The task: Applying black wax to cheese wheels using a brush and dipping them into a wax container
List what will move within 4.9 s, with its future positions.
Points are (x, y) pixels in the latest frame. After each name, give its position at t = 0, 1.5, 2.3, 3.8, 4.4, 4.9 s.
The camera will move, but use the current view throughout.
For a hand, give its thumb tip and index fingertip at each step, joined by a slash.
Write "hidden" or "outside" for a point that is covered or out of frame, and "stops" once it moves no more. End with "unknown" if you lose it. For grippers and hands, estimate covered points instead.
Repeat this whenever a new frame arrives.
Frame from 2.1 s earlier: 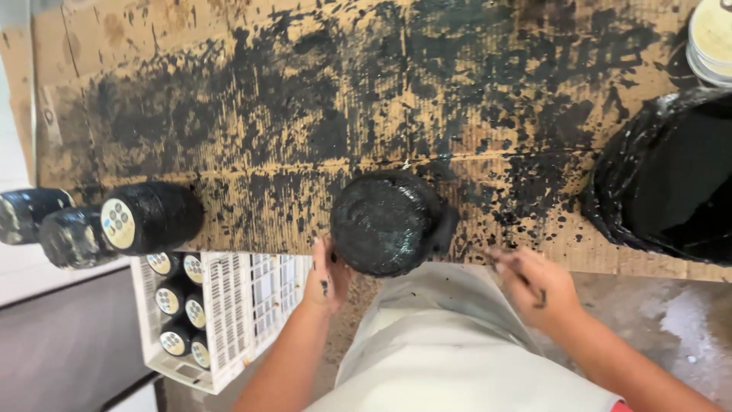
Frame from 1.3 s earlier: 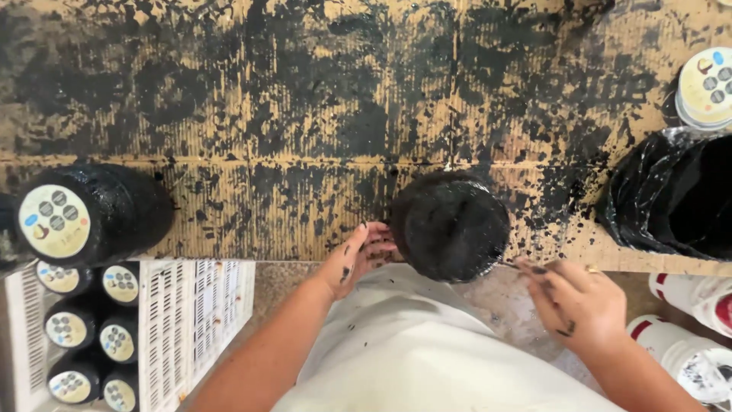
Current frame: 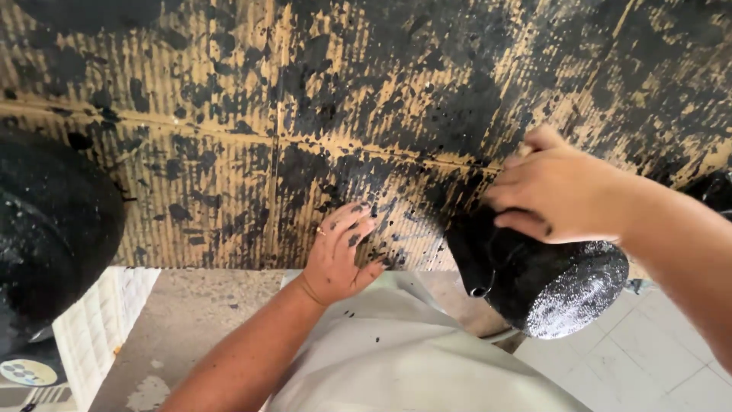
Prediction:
small wax roller brush: (483, 257) (560, 189) (602, 224) (592, 237) stops
round cheese label: outside outside outside outside (703, 362) (614, 347)
left hand: (380, 267)/(374, 223) (400, 263)/(378, 215) (425, 284)/(409, 253) (364, 312)/(334, 305) (397, 320)/(363, 289) (378, 324)/(346, 312)
right hand: (499, 228)/(506, 223) (673, 289)/(689, 281) (643, 283)/(631, 280) outside outside (652, 309)/(668, 290)

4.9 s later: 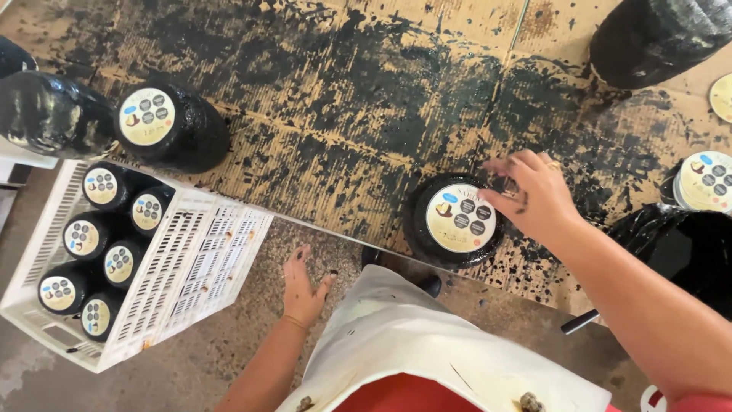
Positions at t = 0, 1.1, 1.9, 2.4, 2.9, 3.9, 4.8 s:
black waxed cheese wheel: (454, 220) (458, 218) (444, 209) (449, 206) (383, 169) (195, 36) (192, 37)
round cheese label: (461, 217) (450, 220) (449, 205) (451, 207) (366, 170) (165, 9) (174, 5)
left hand: (331, 275)/(309, 248) (445, 235)/(451, 188) (403, 172)/(423, 191) (404, 167)/(423, 177) (316, 117)/(342, 132) outside/(159, 21) (327, 17)/outside
right hand: (483, 188)/(496, 179) (458, 239)/(453, 210) unknown

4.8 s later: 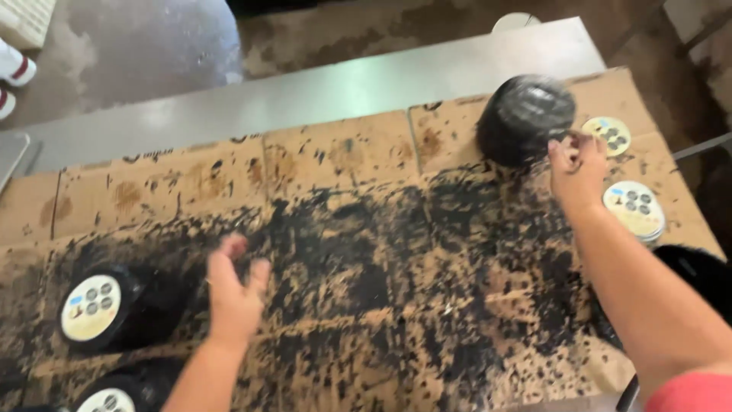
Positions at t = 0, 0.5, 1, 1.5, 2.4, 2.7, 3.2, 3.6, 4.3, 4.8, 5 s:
black waxed cheese wheel: (525, 120) (521, 125) (517, 131) (500, 145) (475, 336) (484, 335) stops
small wax roller brush: (626, 354) (626, 354) (626, 354) (626, 354) (626, 354) (626, 354) (603, 340) (631, 321) (626, 259) (677, 274) (582, 298)
left hand: (257, 259)/(235, 238) (393, 257)/(376, 224) (506, 158)/(470, 126) (503, 134)/(470, 117) (473, 350)/(438, 306) (478, 356)/(442, 318) (466, 364)/(423, 331) (447, 407)/(411, 384) outside outside outside
right hand: (551, 143)/(566, 133) (576, 92)/(579, 95) (547, 116)/(567, 97) (559, 127)/(556, 130) (534, 339)/(518, 331) (552, 337)/(529, 328) (625, 379)/(630, 378) (706, 382)/(689, 393) (698, 320)/(680, 330) outside/(718, 360) (661, 373)/(641, 363)

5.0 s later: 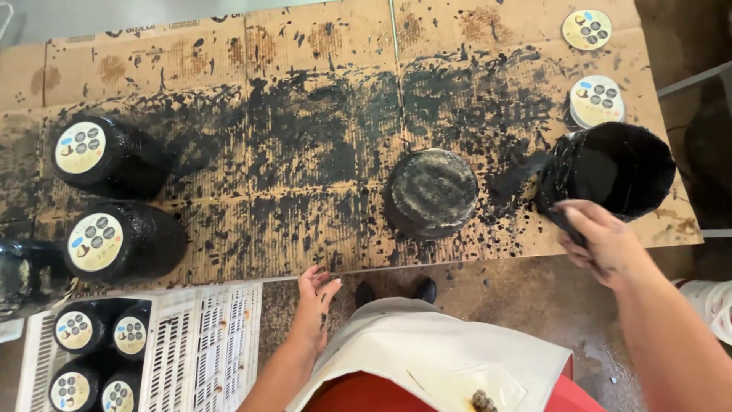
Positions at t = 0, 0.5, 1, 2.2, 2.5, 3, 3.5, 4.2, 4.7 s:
small wax roller brush: (540, 195) (493, 173) (490, 157) (492, 204) (425, 178) (409, 195) (385, 181) (393, 226) (457, 257)
left hand: (336, 279)/(319, 267) (319, 285)/(305, 272) (312, 282)/(300, 270) (313, 276)/(304, 263) (309, 279)/(302, 265) (288, 283)/(284, 269) (273, 290)/(271, 276) (285, 287)/(275, 271) (273, 287)/(269, 273)
right hand: (570, 209)/(557, 206) (521, 182)/(514, 180) (515, 168)/(510, 165) (518, 217)/(513, 214) (451, 198)/(453, 196) (440, 233)/(440, 220) (403, 222)/(402, 214) (406, 254)/(409, 244) (470, 289)/(469, 281)

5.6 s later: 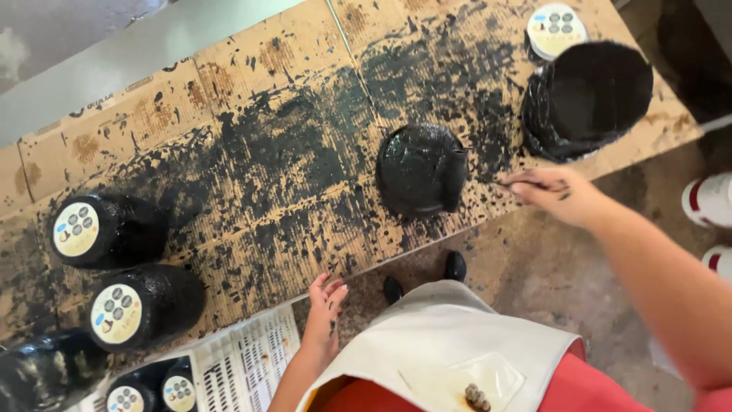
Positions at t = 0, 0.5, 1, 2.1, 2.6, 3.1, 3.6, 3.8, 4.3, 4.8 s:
small wax roller brush: (477, 180) (450, 206) (457, 209) (475, 180) (463, 154) (497, 180) (492, 196) (488, 163) (502, 186) (492, 184)
left hand: (343, 285)/(330, 273) (362, 282)/(346, 275) (379, 282)/(360, 278) (397, 299)/(372, 297) (397, 305)/(375, 302) (396, 307)/(369, 306) (396, 298)/(371, 294) (398, 297)/(372, 294) (394, 306)/(369, 304) (397, 303)/(372, 301)
right hand: (514, 189)/(503, 182) (485, 218)/(484, 215) (493, 216)/(492, 215) (514, 184)/(503, 182) (497, 145)/(483, 148) (530, 187)/(519, 192) (516, 212)/(504, 211) (513, 185)/(499, 191) (527, 203)/(514, 203) (515, 210)/(510, 210)

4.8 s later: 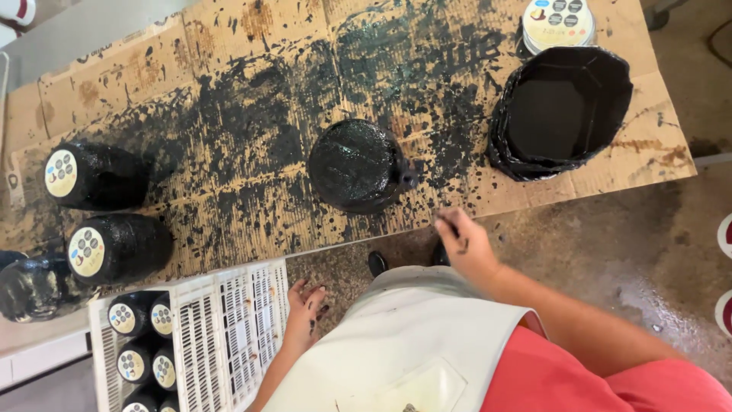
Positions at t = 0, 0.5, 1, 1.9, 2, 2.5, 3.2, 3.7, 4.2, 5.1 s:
small wax roller brush: (423, 192) (423, 185) (421, 199) (416, 181) (412, 162) (362, 234) (417, 222) (359, 224) (458, 182) (419, 120)
left hand: (320, 290)/(305, 281) (324, 287)/(307, 278) (327, 281)/(311, 272) (306, 268)/(295, 257) (306, 265)/(295, 254) (298, 255)/(288, 240) (270, 265)/(262, 253) (258, 265)/(253, 253) (276, 224)/(288, 214) (292, 173)/(316, 163)
right hand: (440, 223)/(437, 222) (436, 206)/(434, 205) (439, 220)/(445, 205) (426, 209)/(426, 210) (422, 195)/(423, 192) (368, 264)/(374, 253) (417, 252)/(420, 247) (370, 251)/(371, 243) (448, 219)/(464, 213) (418, 151)/(422, 143)

